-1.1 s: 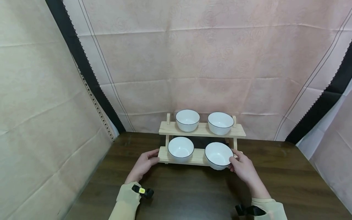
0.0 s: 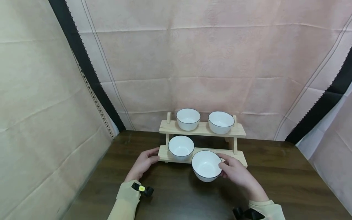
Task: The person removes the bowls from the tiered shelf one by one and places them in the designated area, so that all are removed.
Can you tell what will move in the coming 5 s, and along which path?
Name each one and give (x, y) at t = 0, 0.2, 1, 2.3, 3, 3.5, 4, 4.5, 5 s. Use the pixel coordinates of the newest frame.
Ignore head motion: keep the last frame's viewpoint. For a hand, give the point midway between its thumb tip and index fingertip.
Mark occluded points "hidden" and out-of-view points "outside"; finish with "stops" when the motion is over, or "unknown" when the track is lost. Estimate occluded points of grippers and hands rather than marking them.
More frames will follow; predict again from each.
white bowl with dark rim: (207, 166) (202, 169) (190, 175) (167, 177) (165, 176) stops
right hand: (215, 160) (210, 163) (198, 169) (176, 170) (173, 168) (171, 168) (171, 169) (172, 169) (176, 166)

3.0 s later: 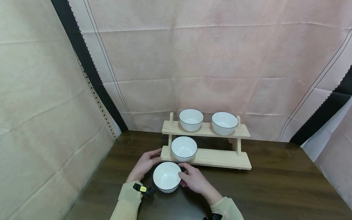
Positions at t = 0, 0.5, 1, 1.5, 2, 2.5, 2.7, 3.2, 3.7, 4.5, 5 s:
right hand: (176, 169) (174, 170) (174, 170) (175, 170) (179, 168) (192, 161) (196, 158) (196, 146) (193, 145) stops

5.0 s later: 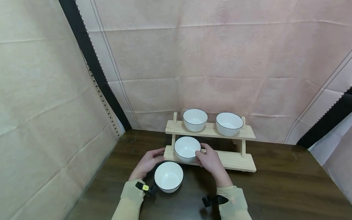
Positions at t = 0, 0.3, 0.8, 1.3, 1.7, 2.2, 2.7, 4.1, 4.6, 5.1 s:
white bowl with dark rim: (188, 149) (188, 149) (188, 149) (188, 150) (188, 150) (188, 150) (189, 150) (191, 155) (194, 159) (196, 164)
right hand: (197, 148) (197, 148) (197, 148) (198, 148) (198, 147) (198, 147) (199, 148) (201, 151) (204, 154) (205, 158)

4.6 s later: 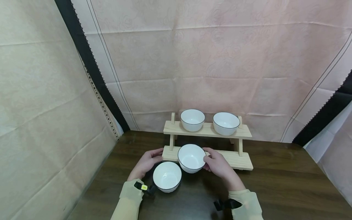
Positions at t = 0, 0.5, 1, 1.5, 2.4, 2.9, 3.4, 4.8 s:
white bowl with dark rim: (192, 158) (194, 163) (196, 168) (199, 174) (199, 179) (199, 180) stops
right hand: (202, 153) (203, 157) (204, 162) (207, 166) (205, 171) stops

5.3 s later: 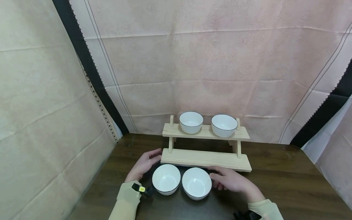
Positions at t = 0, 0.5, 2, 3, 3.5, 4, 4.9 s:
white bowl with dark rim: (224, 126) (224, 126) (224, 125) (224, 126) (225, 127) (227, 130) (229, 147)
left hand: (160, 151) (158, 131) (165, 128) stops
right hand: (208, 171) (233, 137) (233, 123) (234, 123) (235, 123) (237, 127) (238, 144)

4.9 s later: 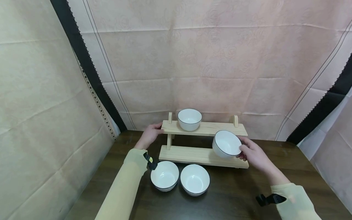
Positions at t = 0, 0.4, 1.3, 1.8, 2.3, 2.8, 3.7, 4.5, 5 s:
white bowl with dark rim: (227, 144) (228, 156) (226, 172) (225, 176) (225, 179) stops
right hand: (237, 142) (237, 152) (233, 165) (230, 168) (230, 170) (231, 171) (231, 172) (237, 172) (235, 156)

